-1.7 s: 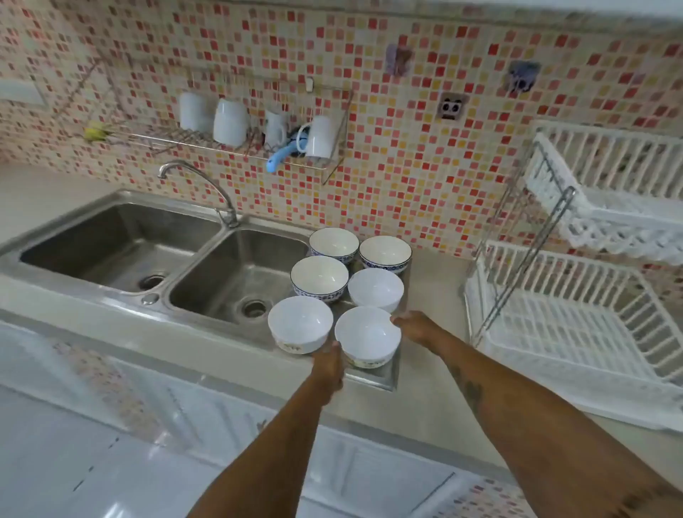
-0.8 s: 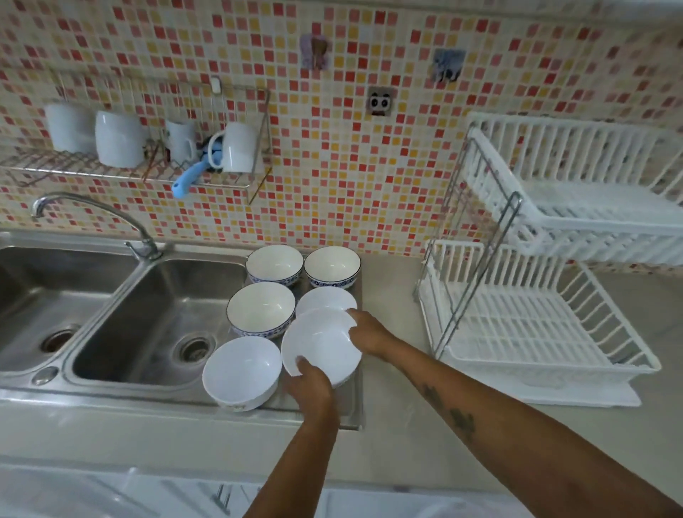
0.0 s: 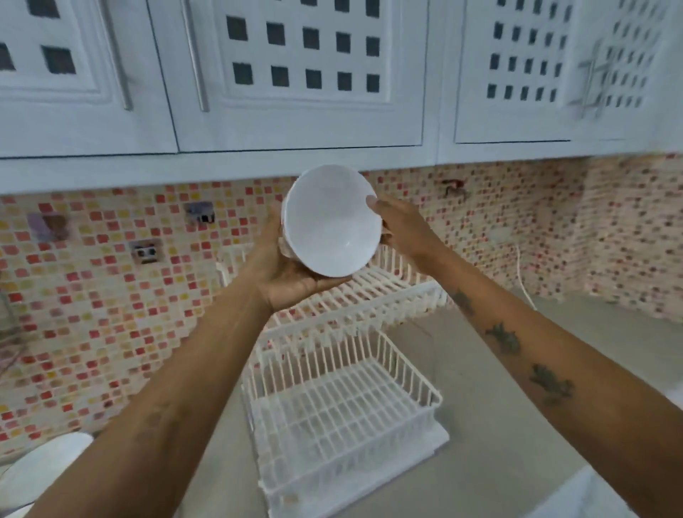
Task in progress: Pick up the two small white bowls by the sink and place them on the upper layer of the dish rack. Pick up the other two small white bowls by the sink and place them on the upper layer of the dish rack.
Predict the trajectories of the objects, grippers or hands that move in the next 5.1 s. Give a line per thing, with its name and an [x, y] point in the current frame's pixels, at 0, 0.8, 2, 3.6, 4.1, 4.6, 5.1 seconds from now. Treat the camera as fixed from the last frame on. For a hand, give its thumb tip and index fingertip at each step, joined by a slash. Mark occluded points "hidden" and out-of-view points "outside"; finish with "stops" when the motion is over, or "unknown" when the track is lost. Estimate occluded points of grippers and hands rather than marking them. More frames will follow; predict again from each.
small white bowls with cartoon print: [331, 221] [384, 268] [379, 278] stops
small white bowls with cartoon print: outside outside outside outside [50, 301] [348, 223] [383, 247]
left hand: [292, 204]/[333, 224] [406, 257]/[363, 263] [114, 259]/[120, 278] outside unknown
right hand: [367, 201]/[356, 196] [382, 246]/[383, 250] [186, 239]/[178, 238] outside [137, 278]/[108, 240] [379, 191]/[366, 201] [390, 226]/[388, 243]

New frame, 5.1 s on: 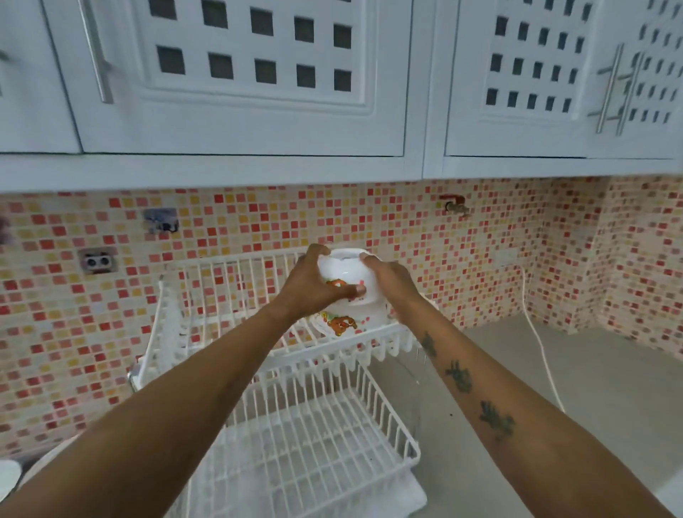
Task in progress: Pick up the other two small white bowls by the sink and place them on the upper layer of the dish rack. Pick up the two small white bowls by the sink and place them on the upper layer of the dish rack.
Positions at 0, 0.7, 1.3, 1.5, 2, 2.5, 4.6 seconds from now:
small white bowls with cartoon print: [349, 276] [353, 296] [354, 300] [350, 302] [338, 315] stops
small white bowls with bear print: outside outside outside outside outside outside [238, 243]
left hand: [361, 287]/[331, 250] [361, 313]/[331, 274] [357, 318]/[333, 278] [348, 297]/[318, 259] outside outside [201, 229]/[251, 242]
right hand: [360, 249]/[363, 267] [365, 278]/[364, 277] [370, 283]/[372, 279] [375, 270]/[377, 266] [117, 235]/[116, 224] outside [290, 231]/[294, 207]

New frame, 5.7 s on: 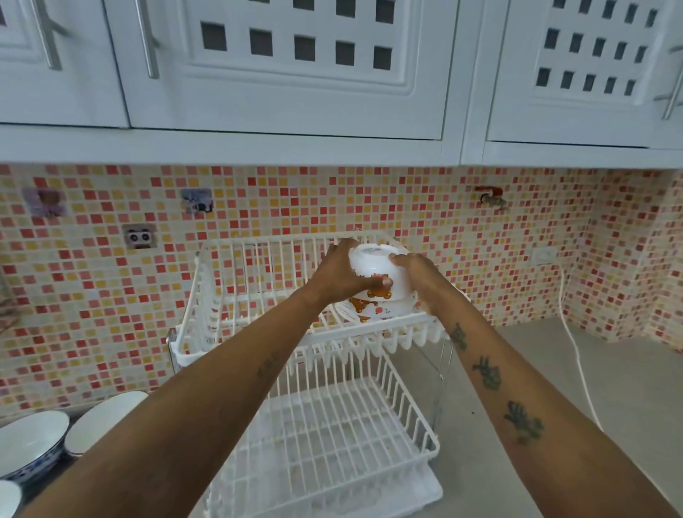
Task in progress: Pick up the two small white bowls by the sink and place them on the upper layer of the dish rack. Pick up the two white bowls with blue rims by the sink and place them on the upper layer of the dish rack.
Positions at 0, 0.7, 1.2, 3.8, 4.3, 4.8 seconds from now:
small white bowls with bear print: [378, 273] [378, 284] [365, 288] stops
blue-rimmed white bowls: [7, 500] [7, 500] [7, 500] [190, 230] [267, 265] [280, 305]
left hand: [389, 282]/[361, 248] [376, 263]/[345, 250] [105, 236]/[123, 250] [115, 195]/[192, 220] [266, 257]/[258, 257] [291, 309]/[264, 289]
right hand: [390, 256]/[388, 260] [390, 256]/[395, 258] [143, 214]/[145, 205] [234, 209]/[225, 182] [277, 227]/[273, 260] [275, 280]/[281, 286]

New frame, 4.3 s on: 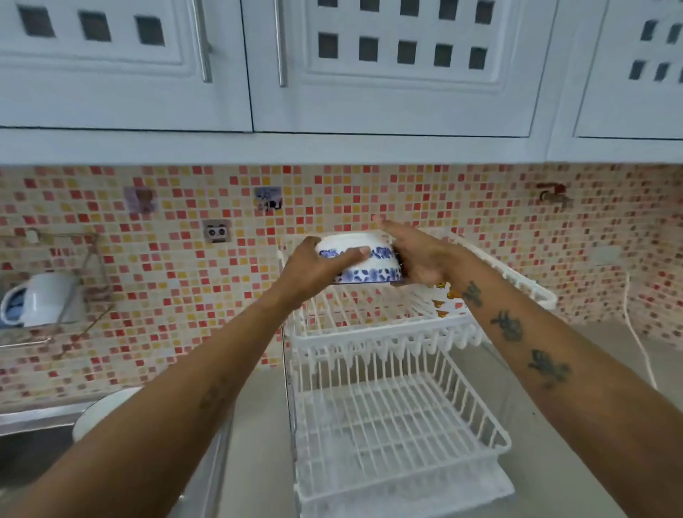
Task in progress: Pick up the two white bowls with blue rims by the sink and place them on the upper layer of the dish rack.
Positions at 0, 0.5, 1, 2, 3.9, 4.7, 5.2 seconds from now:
blue-rimmed white bowls: [359, 258] [366, 296] [361, 298] [355, 308] stops
blue-rimmed white bowls: [187, 402] [187, 402] [187, 402] [187, 402] [125, 304] [359, 233] [369, 281]
left hand: [367, 250]/[347, 251] [380, 300]/[348, 281] [379, 317]/[338, 273] [103, 354]/[95, 368] unknown
right hand: [371, 223]/[360, 254] [363, 273]/[361, 279] [363, 281]/[363, 279] [131, 287]/[147, 289] [182, 314]/[186, 279] [375, 172]/[366, 217] [370, 250]/[375, 262]

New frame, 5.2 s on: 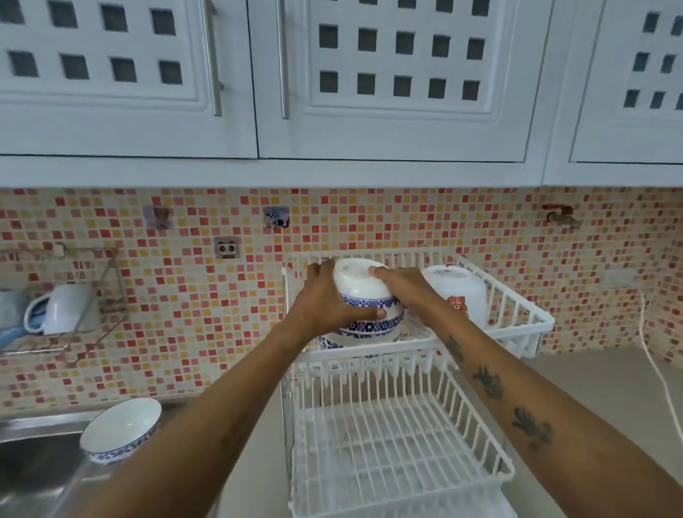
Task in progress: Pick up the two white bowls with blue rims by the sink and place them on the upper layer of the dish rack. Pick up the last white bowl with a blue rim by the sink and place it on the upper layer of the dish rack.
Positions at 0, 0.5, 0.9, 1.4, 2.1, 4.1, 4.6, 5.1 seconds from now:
blue-rimmed white bowls: [365, 299] [363, 308] [356, 311] [360, 321] stops
single blue-rimmed white bowl: [121, 429] [121, 429] [121, 429] [121, 429] [121, 429] [321, 243] [367, 279] [363, 293]
left hand: [380, 313]/[343, 261] [380, 326]/[336, 274] [378, 321]/[331, 272] [227, 276]/[221, 279] [46, 441]/[48, 444] [321, 240]/[306, 237] [384, 304]/[342, 247] [384, 315]/[336, 264]
right hand: [367, 268]/[373, 280] [366, 278]/[374, 286] [366, 273]/[373, 283] [232, 241]/[240, 229] [124, 408]/[140, 405] [372, 178]/[346, 210] [374, 251]/[376, 263] [375, 262]/[376, 278]

